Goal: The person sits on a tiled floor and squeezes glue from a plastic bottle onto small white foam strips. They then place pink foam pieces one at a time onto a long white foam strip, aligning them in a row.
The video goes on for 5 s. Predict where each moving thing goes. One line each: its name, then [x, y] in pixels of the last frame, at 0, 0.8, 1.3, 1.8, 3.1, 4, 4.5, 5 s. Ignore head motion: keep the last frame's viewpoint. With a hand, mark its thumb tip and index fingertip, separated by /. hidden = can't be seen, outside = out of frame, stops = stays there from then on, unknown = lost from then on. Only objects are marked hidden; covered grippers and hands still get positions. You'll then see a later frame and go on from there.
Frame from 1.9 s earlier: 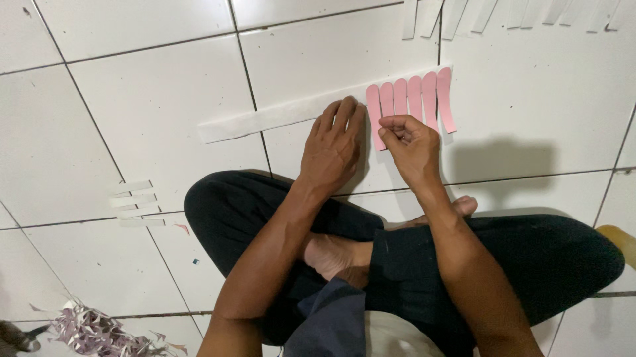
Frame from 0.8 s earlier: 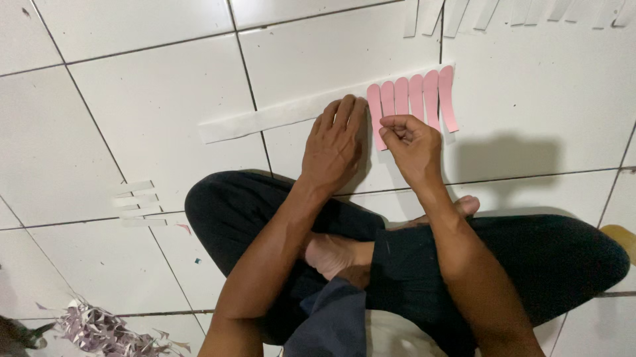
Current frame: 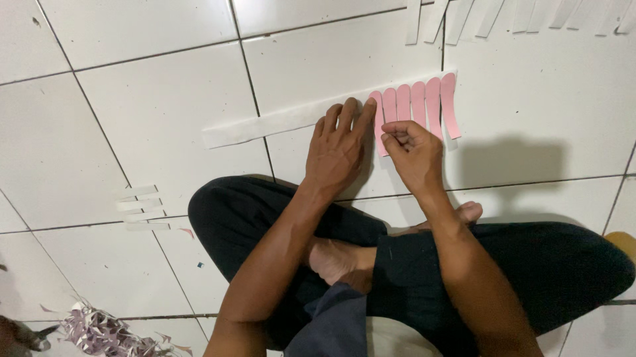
pink foam piece with rounded end: [148, 226] [148, 226] [148, 226] [148, 226] [166, 234] [401, 172] [380, 120] [378, 121]
left hand: [357, 139]/[369, 99] [365, 130]/[371, 92] [340, 142]/[344, 114] [336, 133]/[331, 97] [169, 225]/[159, 225] [379, 168]/[385, 143] [350, 141]/[361, 114] [350, 144]/[364, 119]
right hand: [385, 135]/[386, 126] [379, 138]/[380, 104] [378, 139]/[384, 109] [374, 127]/[389, 91] [415, 145]/[420, 127] [407, 185]/[406, 176] [385, 136]/[386, 129] [385, 138]/[385, 130]

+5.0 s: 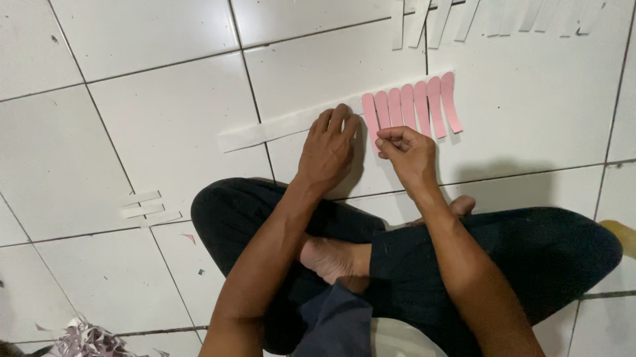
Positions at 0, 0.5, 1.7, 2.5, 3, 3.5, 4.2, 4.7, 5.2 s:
pink foam piece with rounded end: [142, 210] [142, 210] [142, 210] [142, 210] [142, 210] [142, 210] [142, 210] [142, 210] [154, 226]
small white-backed foam strip: [160, 218] [160, 218] [160, 218] [160, 218] [160, 218] [160, 218] [160, 218] [160, 218] [176, 218]
left hand: [346, 146]/[358, 121] [348, 144]/[356, 119] [348, 144]/[355, 119] [347, 142]/[361, 103] [350, 136]/[365, 102] [356, 126]/[367, 90] [280, 228]/[250, 205] [194, 206]/[177, 195] [191, 212]/[184, 214]
right hand: [379, 141]/[379, 133] [380, 141]/[381, 133] [378, 142]/[379, 135] [378, 142]/[379, 136] [373, 141]/[375, 113] [371, 140]/[370, 109] [333, 191]/[329, 169] [260, 262]/[245, 254] [266, 255]/[251, 247]

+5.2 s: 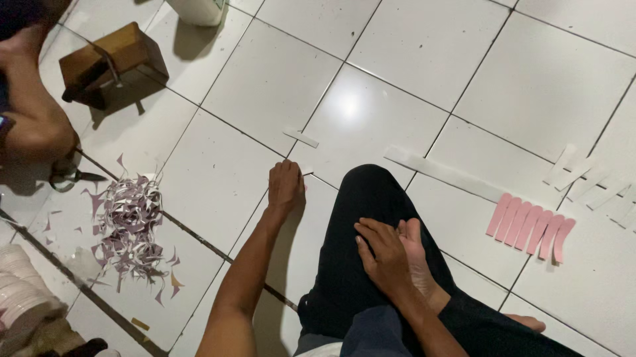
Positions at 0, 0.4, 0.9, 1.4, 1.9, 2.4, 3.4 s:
pink foam piece with rounded end: [290, 162] [296, 170] [338, 182] [481, 252] [491, 214] [485, 211] [487, 210]
small white-backed foam strip: [301, 170] [299, 172] [283, 175] stops
left hand: [301, 176]/[299, 173] [299, 178]/[294, 178] [322, 185]/[324, 177] [463, 252]/[473, 235] [447, 220]/[466, 205] [453, 217]/[471, 203] [452, 222]/[472, 202]
right hand: [358, 240]/[356, 225] [373, 246]/[373, 232] [395, 245]/[401, 228] [459, 266]/[461, 260] [473, 233]/[473, 228] stops

